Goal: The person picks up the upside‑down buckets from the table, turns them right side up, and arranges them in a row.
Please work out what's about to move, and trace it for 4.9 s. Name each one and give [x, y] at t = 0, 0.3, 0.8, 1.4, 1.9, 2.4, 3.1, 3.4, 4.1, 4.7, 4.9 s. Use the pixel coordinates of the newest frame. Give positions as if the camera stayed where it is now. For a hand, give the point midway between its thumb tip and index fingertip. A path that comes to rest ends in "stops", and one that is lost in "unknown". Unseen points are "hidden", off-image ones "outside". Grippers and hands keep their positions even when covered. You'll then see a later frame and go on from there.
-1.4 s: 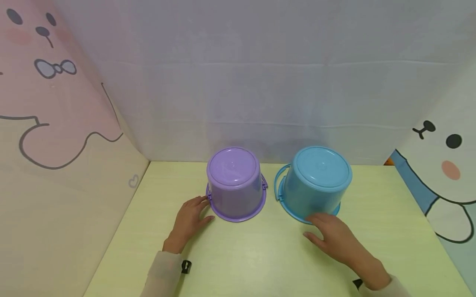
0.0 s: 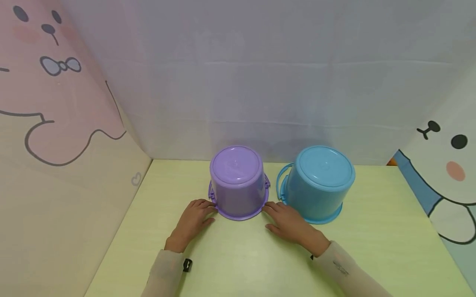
purple plastic bucket: [238, 182] [238, 182] [238, 182] [239, 182] [237, 183] [238, 180] [239, 177] [239, 176] [240, 174] stops
left hand: [215, 216] [216, 215] [217, 214] [217, 213] [215, 214] [216, 212] [217, 209] [217, 208] [217, 205] stops
right hand: [263, 216] [263, 215] [262, 215] [262, 213] [262, 214] [263, 213] [262, 208] [262, 207] [263, 204] stops

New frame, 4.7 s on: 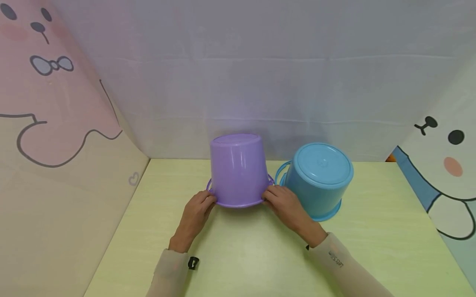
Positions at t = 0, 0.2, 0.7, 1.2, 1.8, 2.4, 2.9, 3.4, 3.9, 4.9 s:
left hand: [215, 203] [214, 202] [213, 199] [213, 196] [214, 194] [214, 191] [213, 190] [213, 189] [211, 189] [206, 187]
right hand: [262, 201] [261, 200] [262, 198] [263, 195] [264, 192] [265, 189] [264, 187] [265, 187] [272, 190] [271, 189]

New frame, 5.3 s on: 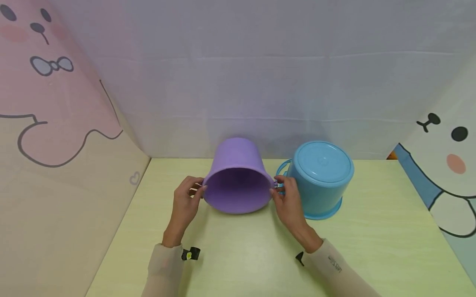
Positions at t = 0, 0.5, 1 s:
right hand: [272, 184] [268, 194] [269, 191]

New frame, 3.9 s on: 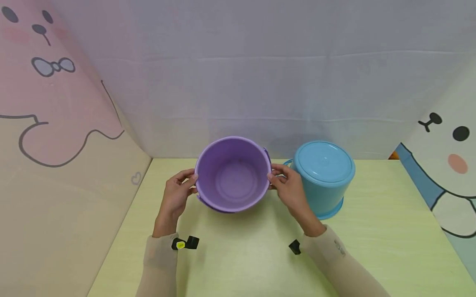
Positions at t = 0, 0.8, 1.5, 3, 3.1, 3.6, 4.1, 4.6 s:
left hand: [197, 174] [197, 169] [197, 165] [194, 165] [194, 166] [195, 176] [201, 190] [217, 204]
right hand: [267, 171] [265, 164] [264, 160] [265, 163] [266, 165] [268, 176] [271, 186] [283, 196]

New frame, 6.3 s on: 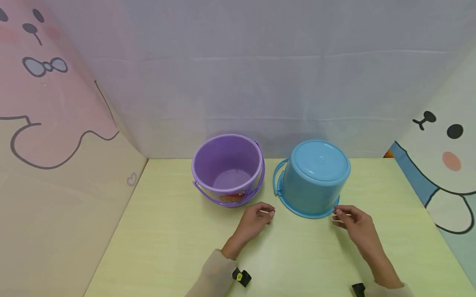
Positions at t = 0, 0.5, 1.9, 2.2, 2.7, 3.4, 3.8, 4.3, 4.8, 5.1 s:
left hand: [273, 212] [279, 210] [288, 217] [288, 218] [289, 217] [287, 215] [287, 213] stops
right hand: [335, 209] [341, 209] [334, 214] [334, 214] [335, 215] [334, 215] [334, 215] [334, 217] stops

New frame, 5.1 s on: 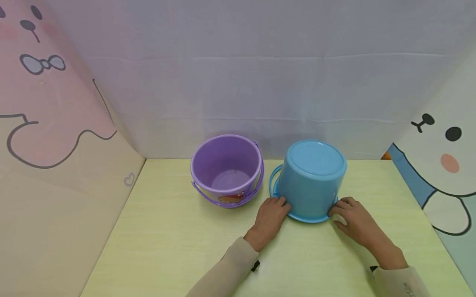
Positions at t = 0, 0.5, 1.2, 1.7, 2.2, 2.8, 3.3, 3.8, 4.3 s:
blue plastic bucket: [312, 181] [311, 178] [311, 175] [312, 174] stops
right hand: [331, 221] [333, 218] [337, 212] [339, 209] [342, 205] [343, 202] [346, 200] [347, 198] [347, 192]

